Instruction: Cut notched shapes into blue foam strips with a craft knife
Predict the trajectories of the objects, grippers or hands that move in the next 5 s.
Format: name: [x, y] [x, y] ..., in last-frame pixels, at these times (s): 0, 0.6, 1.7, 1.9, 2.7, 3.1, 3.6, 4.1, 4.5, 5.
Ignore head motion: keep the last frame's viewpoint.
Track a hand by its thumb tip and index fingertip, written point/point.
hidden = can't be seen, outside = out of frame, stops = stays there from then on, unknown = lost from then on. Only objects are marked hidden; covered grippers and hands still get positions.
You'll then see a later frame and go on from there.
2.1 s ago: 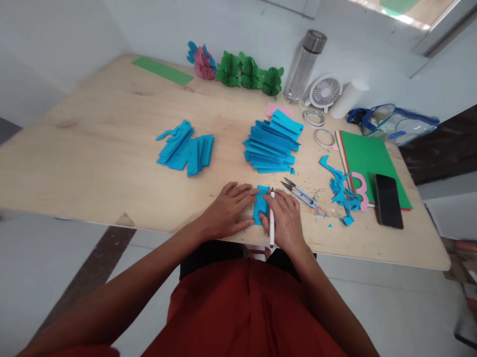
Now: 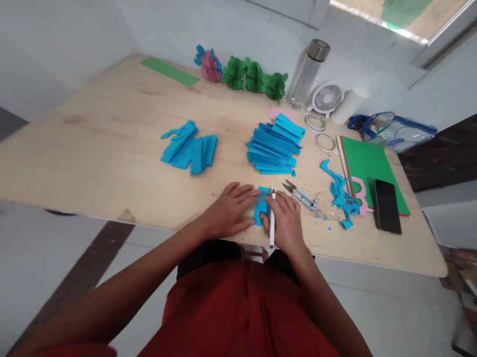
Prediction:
white pen: [273, 218] [273, 218] [273, 219] [273, 219] [292, 242] [278, 245] [278, 245] [283, 242] [279, 242] [276, 243]
right hand: [263, 214]/[262, 198] [264, 214]/[262, 201] [264, 213]/[262, 201] [263, 214]/[262, 201] [267, 230]/[264, 227] [264, 226]/[259, 219] [265, 225]/[260, 221] [262, 228]/[260, 233] stops

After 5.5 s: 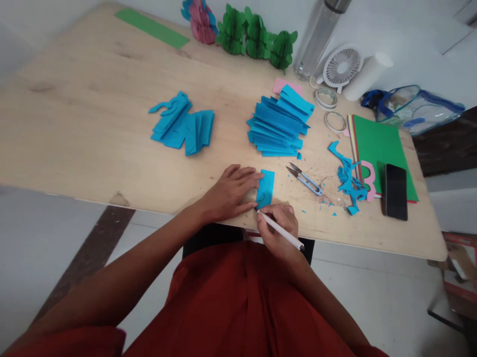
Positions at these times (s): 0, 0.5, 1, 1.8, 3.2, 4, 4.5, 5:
white pen: [280, 229] [282, 229] [285, 229] [291, 227] [281, 236] [298, 226] [292, 227] [288, 227]
right hand: [263, 214]/[259, 219] [265, 214]/[262, 219] [268, 214]/[265, 219] [274, 212]/[270, 217] [271, 213]/[266, 202] [279, 210]/[274, 208] [270, 213]/[268, 217] [268, 214]/[265, 218]

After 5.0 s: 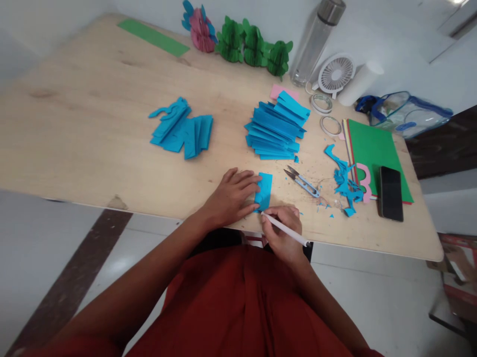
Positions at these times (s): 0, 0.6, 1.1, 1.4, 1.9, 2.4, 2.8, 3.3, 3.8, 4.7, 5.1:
white pen: [285, 229] [289, 228] [293, 227] [292, 225] [292, 223] [291, 218] [290, 215] [290, 211] [288, 209] stops
right hand: [266, 216]/[263, 220] [271, 215]/[267, 218] [274, 212]/[271, 216] [275, 211]/[272, 215] [275, 208]/[273, 212] [275, 204]/[272, 208] [275, 201]/[271, 205] [272, 198]/[270, 202] stops

